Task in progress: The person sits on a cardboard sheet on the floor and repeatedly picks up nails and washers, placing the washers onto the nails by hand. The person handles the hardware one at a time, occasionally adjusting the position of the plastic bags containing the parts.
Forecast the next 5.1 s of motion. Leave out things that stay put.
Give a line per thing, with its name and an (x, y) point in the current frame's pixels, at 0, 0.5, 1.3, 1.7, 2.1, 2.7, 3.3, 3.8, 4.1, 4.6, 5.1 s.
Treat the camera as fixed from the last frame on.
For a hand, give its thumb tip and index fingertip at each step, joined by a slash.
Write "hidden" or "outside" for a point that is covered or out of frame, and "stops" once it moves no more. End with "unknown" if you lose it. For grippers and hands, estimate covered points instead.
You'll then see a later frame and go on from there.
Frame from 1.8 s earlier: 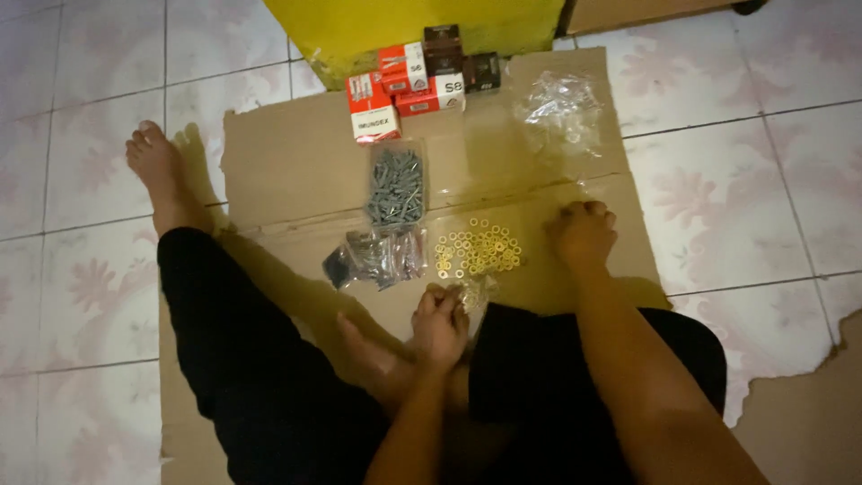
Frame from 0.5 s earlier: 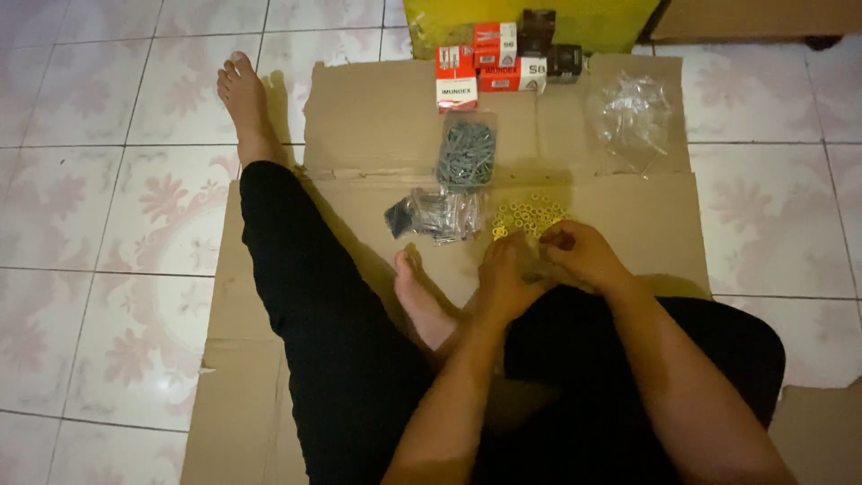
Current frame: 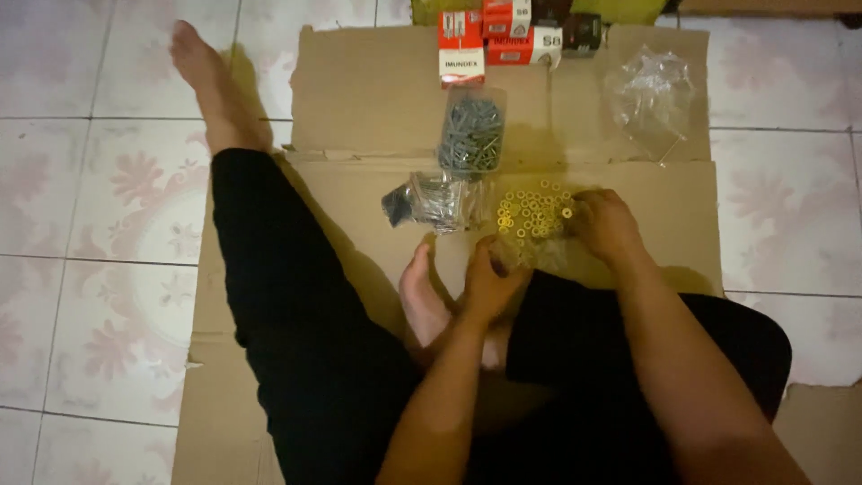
small clear plastic bag: (509, 257) (502, 254) (496, 255) (493, 253) (492, 252) (492, 252) (491, 251) (488, 252) (494, 255) stops
left hand: (528, 267)/(496, 235) (510, 245)/(499, 237) (484, 241)/(483, 234) (481, 239)/(472, 239) (481, 240)/(470, 240) (481, 243)/(472, 240) (477, 241)/(471, 237) (480, 240)/(484, 236) (502, 241)/(506, 249) (509, 254)/(502, 250) (514, 255)/(508, 245)
right hand: (572, 218)/(576, 197) (561, 219)/(559, 210) (531, 222)/(555, 206) (537, 221)/(543, 222) (537, 222)/(540, 221) (539, 223)/(540, 227) (537, 221)/(540, 229) (542, 208)/(545, 204) (527, 223)/(525, 208) (517, 245)/(514, 232) (521, 251)/(521, 236)

